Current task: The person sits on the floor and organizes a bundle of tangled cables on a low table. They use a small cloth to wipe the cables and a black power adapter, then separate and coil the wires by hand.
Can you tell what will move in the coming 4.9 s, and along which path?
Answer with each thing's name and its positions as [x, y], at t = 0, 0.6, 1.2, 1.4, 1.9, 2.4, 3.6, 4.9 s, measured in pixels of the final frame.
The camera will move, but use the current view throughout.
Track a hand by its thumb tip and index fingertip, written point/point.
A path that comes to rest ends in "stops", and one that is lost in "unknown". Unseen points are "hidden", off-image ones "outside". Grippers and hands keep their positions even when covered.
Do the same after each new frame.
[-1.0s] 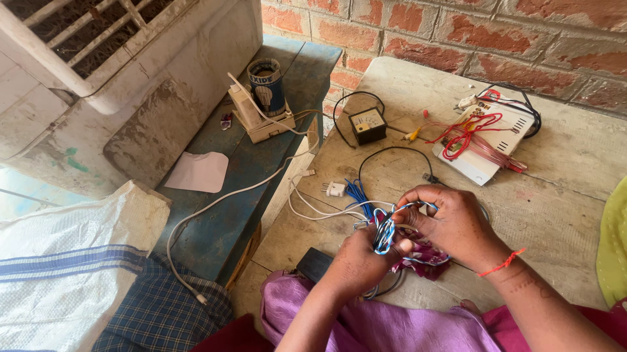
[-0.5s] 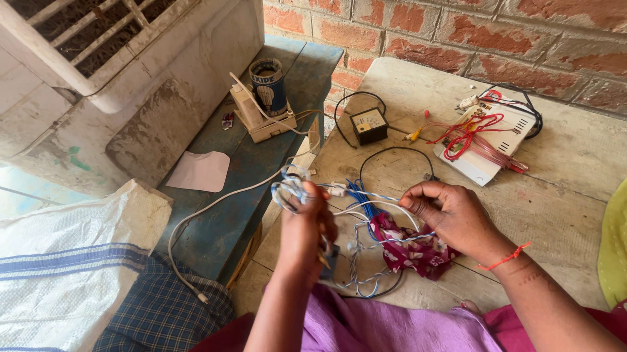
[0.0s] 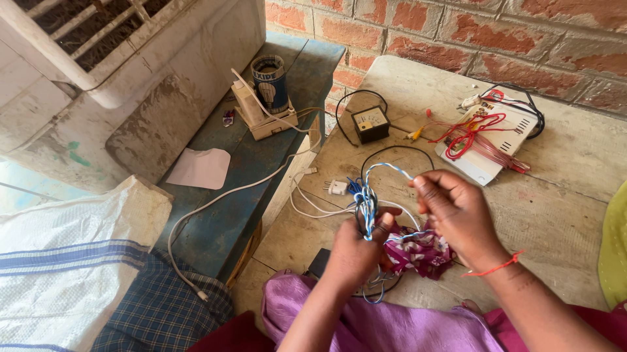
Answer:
blue and white twisted wire bundle: [368, 210] [373, 214] [285, 189] [265, 187] [270, 183] [378, 214] [325, 190] [321, 195]
black power adapter: [320, 263] [320, 263] [335, 239] [326, 240] [308, 252] [311, 259] hidden hidden
left hand: [392, 215]/[398, 215] [397, 221]/[405, 226] [309, 181]/[323, 194] [283, 174]/[300, 188] [292, 174]/[305, 193] [405, 232]/[388, 238] [346, 188]/[354, 208] [336, 189]/[348, 207]
right hand: [422, 185]/[412, 186] [397, 204]/[394, 194] [370, 242]/[361, 255] [369, 246]/[374, 259] [393, 217]/[392, 224] [407, 203]/[412, 197] [432, 176]/[443, 172] [422, 194]/[409, 171]

